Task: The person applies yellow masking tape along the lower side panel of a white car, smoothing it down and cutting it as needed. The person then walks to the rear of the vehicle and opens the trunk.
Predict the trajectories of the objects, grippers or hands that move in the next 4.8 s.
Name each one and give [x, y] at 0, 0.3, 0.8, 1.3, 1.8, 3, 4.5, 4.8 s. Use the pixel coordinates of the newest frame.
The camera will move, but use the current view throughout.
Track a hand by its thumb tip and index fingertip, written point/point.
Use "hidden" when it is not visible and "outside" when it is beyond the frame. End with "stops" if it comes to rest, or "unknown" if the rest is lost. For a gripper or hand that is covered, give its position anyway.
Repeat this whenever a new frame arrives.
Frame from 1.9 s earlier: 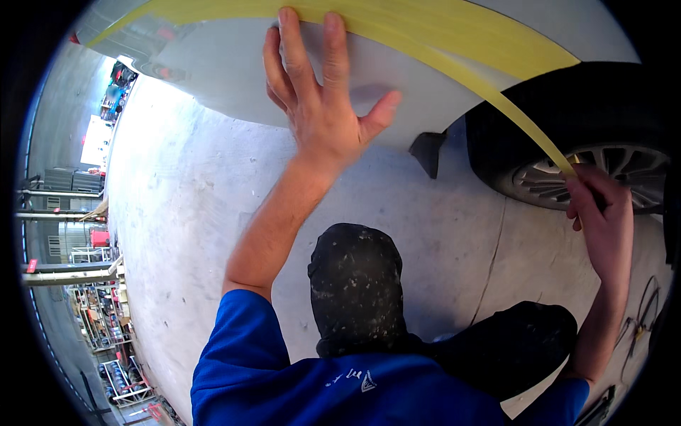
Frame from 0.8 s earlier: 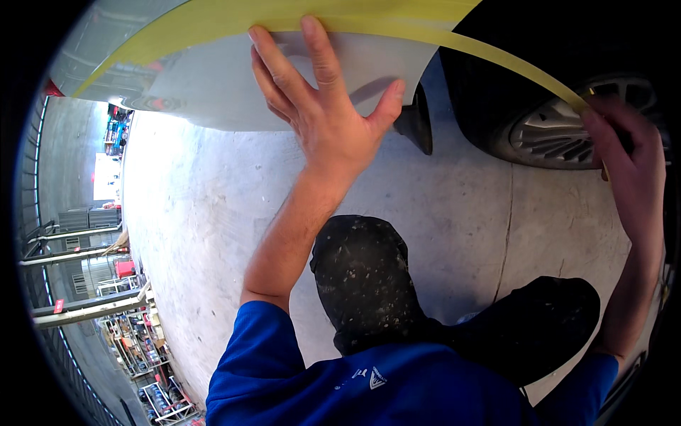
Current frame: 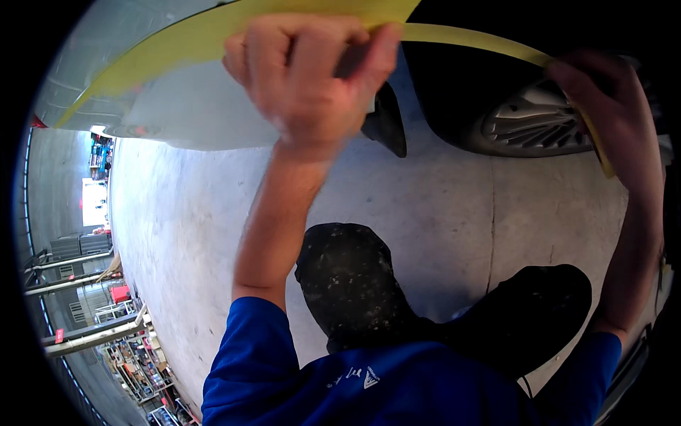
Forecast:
roll of yellow masking tape: [594, 138] [555, 185] [509, 229] [500, 223] [467, 187] [472, 124] [527, 123] [542, 160]
left hand: [378, 35]/[347, 34] [405, 33]/[364, 41] [404, 32]/[346, 47] [142, 78]/[143, 101] [458, 197]/[441, 172] [191, 81]/[182, 90] [251, 63]/[228, 75] [263, 60]/[235, 78]
right hand: [557, 71]/[553, 72] [552, 93]/[544, 87] [492, 220]/[493, 221] [482, 218]/[484, 214] [476, 213]/[468, 202] [493, 131]/[484, 93] [521, 116]/[518, 103] [531, 122]/[530, 114]

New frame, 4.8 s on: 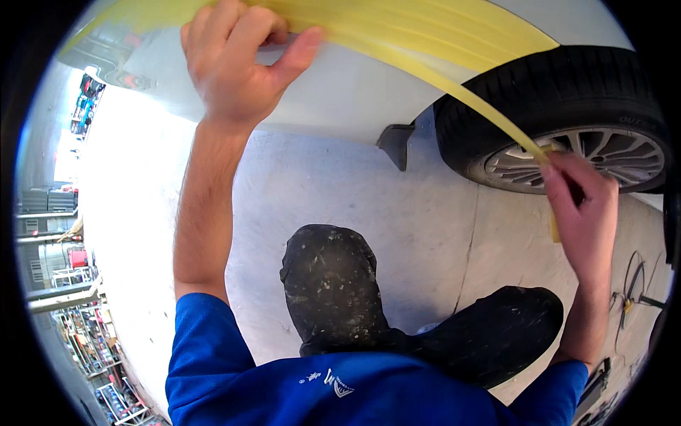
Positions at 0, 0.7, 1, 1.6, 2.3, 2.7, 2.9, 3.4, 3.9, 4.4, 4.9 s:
roll of yellow masking tape: [552, 202] [569, 184] [570, 186] [500, 210] [469, 239] [460, 235] [457, 239] [476, 248] [470, 246] [477, 241] [492, 226]
left hand: [319, 34]/[280, 43] [415, 59]/[375, 68] [463, 72]/[431, 77] [408, 69]/[398, 66] [282, 67]/[267, 69] unknown
right hand: [551, 168]/[550, 161] [566, 126]/[558, 127] [564, 131]/[557, 128] [494, 169]/[481, 173] [447, 228]/[441, 228] [439, 223]/[433, 224] [433, 228]/[427, 227] [453, 237]/[450, 234] [455, 236]/[451, 233] [465, 232]/[456, 222] [481, 218]/[469, 198]

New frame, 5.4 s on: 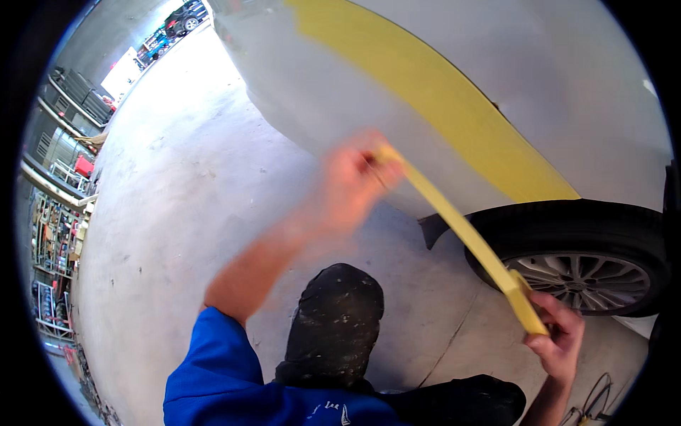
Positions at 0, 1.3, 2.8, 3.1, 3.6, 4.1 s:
roll of yellow masking tape: [528, 305] [567, 269] stops
left hand: [397, 170]/[394, 167] [336, 24]/outside [324, 48]/[343, 5] [317, 50]/[344, 6] [351, 80]/[380, 18] [385, 112]/[440, 68]
right hand: [524, 347]/[536, 298] [593, 291]/[591, 260] [585, 288]/[584, 261] stops

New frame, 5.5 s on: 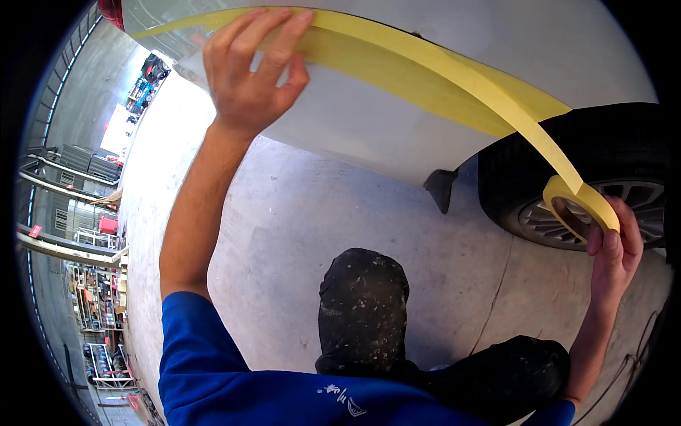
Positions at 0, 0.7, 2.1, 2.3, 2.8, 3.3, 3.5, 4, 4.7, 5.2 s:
roll of yellow masking tape: [581, 211] [589, 213] [590, 229] [594, 226] [586, 237] [590, 230] [601, 231] [604, 244] [612, 228] [616, 223]
left hand: [292, 51]/[311, 16] [374, 92]/[385, 41] unknown
right hand: [608, 238]/[602, 197] [611, 251]/[610, 207] [603, 278]/[611, 229] [609, 268]/[618, 224] [608, 259]/[609, 224] [614, 250]/[608, 217] [624, 252]/[622, 220] [630, 261]/[627, 229] [634, 244]/[632, 209] [632, 239]/[632, 206]

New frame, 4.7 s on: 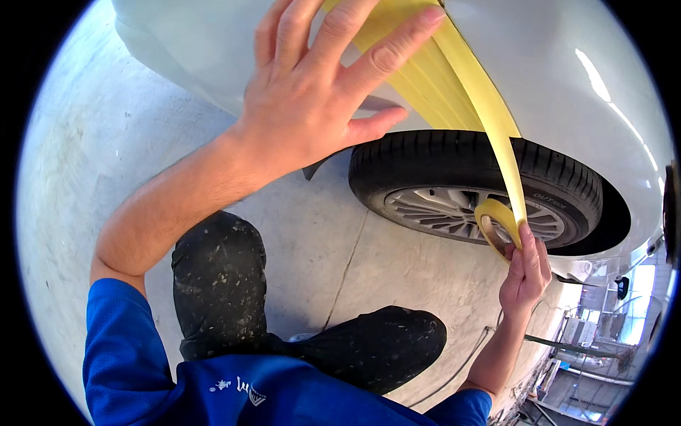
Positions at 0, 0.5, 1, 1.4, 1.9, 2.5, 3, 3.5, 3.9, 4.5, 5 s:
roll of yellow masking tape: [499, 230] [504, 227] [500, 233] [503, 223] [509, 218] [519, 221] [517, 217] [521, 223] stops
right hand: [520, 247]/[524, 221] [516, 243]/[525, 219] [510, 251]/[519, 227] [512, 243]/[521, 218] [527, 239]/[524, 211] [538, 230]/[539, 208] [530, 224]/[530, 198] [534, 240]/[538, 216] [534, 230]/[535, 205] [542, 232]/[546, 209] [539, 228]/[541, 203]

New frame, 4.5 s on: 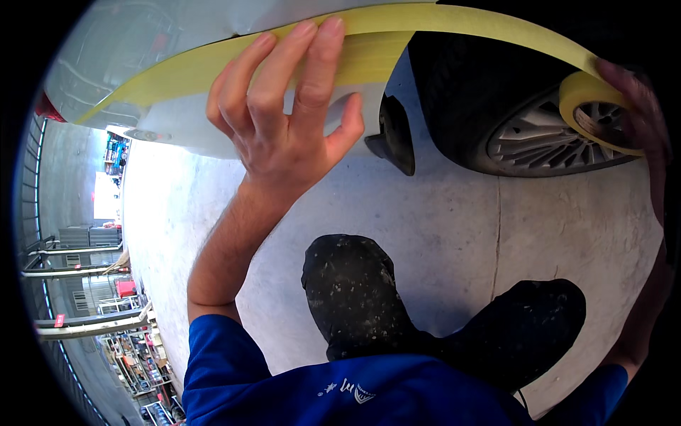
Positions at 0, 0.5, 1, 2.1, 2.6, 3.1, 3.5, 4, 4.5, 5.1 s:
roll of yellow masking tape: [600, 113] [600, 110] [593, 105] [570, 148] [498, 251] [440, 228] [472, 220] [470, 223] stops
left hand: [338, 89]/[340, 34] [342, 82]/[363, 32] [371, 80]/[399, 34] [459, 20]/[408, 29] [473, 26]/[458, 41] [455, 45]/[460, 25] [331, 75]/[322, 37] [260, 86]/[194, 61] [213, 90]/[157, 75] [181, 90]/[130, 86]
right hand: [629, 113]/[610, 73] [624, 110]/[602, 68] [626, 104]/[600, 56] [589, 253]/[573, 211] [487, 289]/[462, 293] [444, 257]/[431, 257] [449, 258]/[440, 258] stops

